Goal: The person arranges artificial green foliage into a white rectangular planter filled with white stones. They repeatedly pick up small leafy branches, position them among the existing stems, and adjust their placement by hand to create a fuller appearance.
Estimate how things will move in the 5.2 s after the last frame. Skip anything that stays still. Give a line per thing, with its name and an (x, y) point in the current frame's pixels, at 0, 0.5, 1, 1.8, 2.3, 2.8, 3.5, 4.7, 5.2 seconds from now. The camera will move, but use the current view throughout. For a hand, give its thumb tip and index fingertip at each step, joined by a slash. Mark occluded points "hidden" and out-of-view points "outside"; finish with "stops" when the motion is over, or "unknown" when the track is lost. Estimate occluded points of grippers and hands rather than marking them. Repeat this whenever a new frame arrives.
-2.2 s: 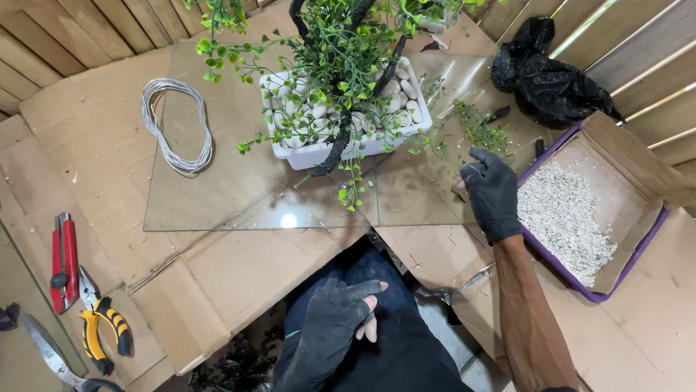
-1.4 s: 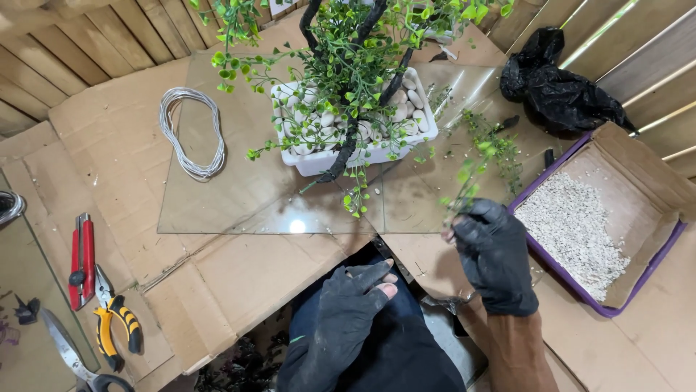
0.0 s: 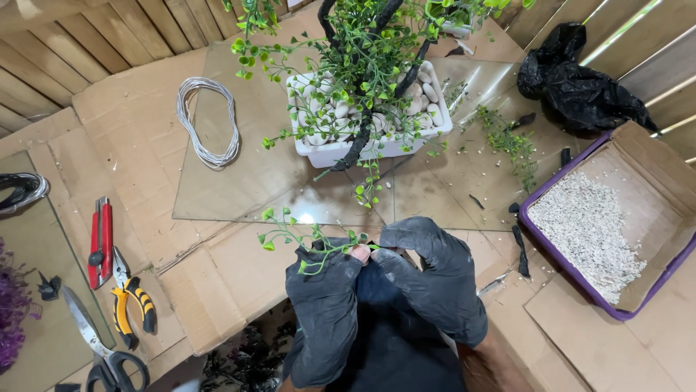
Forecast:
green artificial leafy sprig: (308, 240) (312, 246) (303, 244) (302, 250) (301, 245) (266, 230) (252, 218) (261, 152) (263, 157)
left hand: (365, 246)/(359, 252) (379, 253)/(353, 258) (369, 252)/(344, 254) (365, 247)/(340, 243) (360, 248)/(341, 242) (303, 231)/(308, 240) (301, 216)/(298, 218) (317, 160)/(318, 160) (320, 168)/(311, 195)
right hand: (378, 251)/(382, 241) (386, 247)/(385, 242) (384, 250)/(383, 245) (382, 246)/(377, 240) (379, 239)/(372, 240) (426, 214)/(429, 210) (416, 206)/(417, 204) stops

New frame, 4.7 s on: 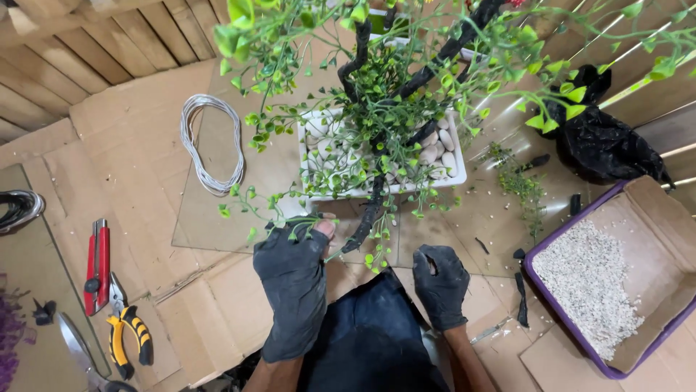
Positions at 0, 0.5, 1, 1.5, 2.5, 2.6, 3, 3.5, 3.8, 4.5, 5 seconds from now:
left hand: (328, 223)/(328, 220) (330, 230)/(319, 262) (330, 231)/(317, 250) (332, 224)/(322, 242) (328, 228)/(321, 246) (329, 228)/(320, 246) (326, 227)/(321, 243) (332, 227)/(319, 227) (335, 226)/(324, 226) (344, 231)/(337, 229) (343, 229)/(341, 226)
right hand: (420, 252)/(421, 253) (420, 255)/(419, 255) (400, 256)/(418, 240) (364, 247)/(374, 226) (357, 247)/(365, 227) (351, 247)/(363, 223) (350, 247)/(366, 221) (352, 248)/(364, 223) (350, 246)/(363, 224) (352, 237)/(361, 228) (357, 242)/(358, 232)

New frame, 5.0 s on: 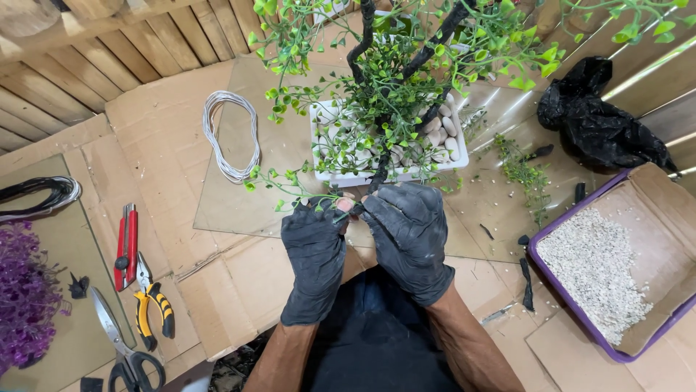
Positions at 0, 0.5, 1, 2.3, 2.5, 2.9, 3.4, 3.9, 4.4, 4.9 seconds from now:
green artificial leafy sprig: (294, 188) (306, 181) (298, 188) (291, 194) stops
green artificial leafy sprig: (513, 161) (513, 161) (513, 161) (513, 161) (513, 161) (513, 161) (513, 161) (502, 173) (490, 186) (502, 180)
dark green artificial foliage tuft: (474, 122) (474, 122) (474, 122) (474, 122) (474, 122) (463, 127) (475, 211) (459, 203) stops
left hand: (351, 204)/(349, 203) (348, 202)/(350, 200) (344, 207)/(349, 208) (326, 251)/(328, 244) (318, 257)/(325, 241) (311, 255)/(310, 241) (338, 251)/(340, 237) (339, 250)/(337, 238) (341, 261)/(343, 244) (337, 260)/(337, 244)
right hand: (364, 209)/(365, 198) (366, 211)/(368, 198) (366, 207)/(371, 196) (496, 184)/(497, 180) (493, 147)/(511, 126) (452, 127)/(459, 105) (489, 174)/(490, 170) (490, 188)/(487, 173) (519, 166)/(513, 154) (513, 159)/(516, 163)

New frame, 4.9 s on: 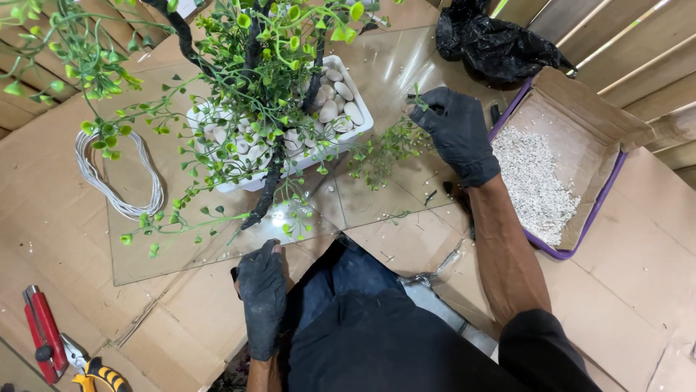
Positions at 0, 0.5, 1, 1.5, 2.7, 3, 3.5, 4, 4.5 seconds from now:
green artificial leafy sprig: (407, 131) (421, 124) (402, 225) (392, 272) (398, 248) (385, 235) (366, 233) (340, 195) (323, 200)
left hand: (279, 263)/(273, 247) (237, 286)/(256, 258) (334, 267)/(327, 246) (334, 275)/(338, 252) (320, 276)/(334, 258) (304, 277)/(323, 262) (279, 269)/(305, 249) (269, 226)/(256, 219) (271, 214)/(259, 228)
right hand: (407, 107)/(412, 110) (424, 98)/(424, 82) (382, 209)/(375, 200) (370, 252)/(361, 253) (371, 254)/(364, 240) (355, 258)/(356, 237) (332, 239)/(335, 229) (358, 197)/(334, 182) (290, 200)/(304, 190)

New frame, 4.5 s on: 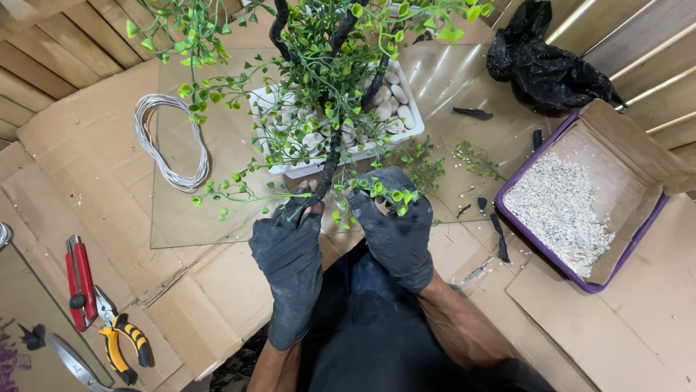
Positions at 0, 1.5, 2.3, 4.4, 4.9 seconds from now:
green artificial leafy sprig: (381, 194) (389, 188) (384, 174) (396, 207) (404, 195)
left hand: (316, 202)/(302, 215) (333, 187)/(311, 187) (340, 191)/(315, 188) (296, 217)/(308, 191) (291, 219)/(308, 186)
right hand: (344, 190)/(359, 183) (344, 189)/(364, 170) (335, 189)/(357, 168) (356, 195)/(359, 186) (356, 194)/(356, 180)

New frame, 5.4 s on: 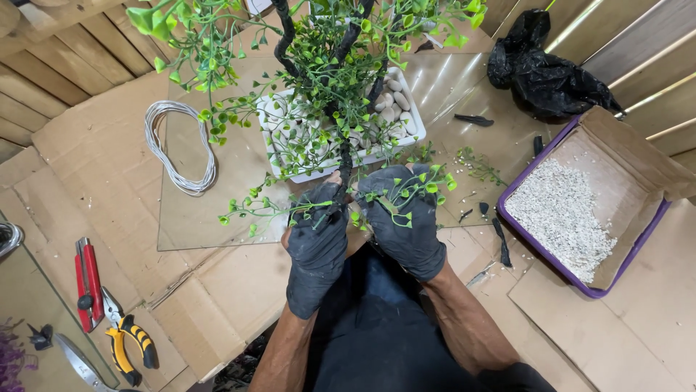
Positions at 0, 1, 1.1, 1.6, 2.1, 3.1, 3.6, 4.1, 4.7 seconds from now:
green artificial leafy sprig: (411, 192) (401, 190) (401, 190) (401, 186) (402, 182) (400, 195) (401, 197) (400, 200) (390, 200)
left hand: (303, 217)/(322, 185) (298, 217)/(314, 195) (297, 217)/(314, 195) (295, 220)/(311, 198) (321, 212)/(316, 194) (300, 215)/(316, 194) (302, 215)/(316, 195) (322, 198)/(316, 182) (321, 207)/(305, 219)
right hand: (359, 194)/(354, 186) (348, 209)/(363, 173) (352, 208)/(363, 171) (358, 202)/(365, 172) (360, 196)/(362, 181) (348, 210)/(357, 183) (355, 205)/(367, 172) (371, 211)/(387, 196) (456, 208)/(460, 196)

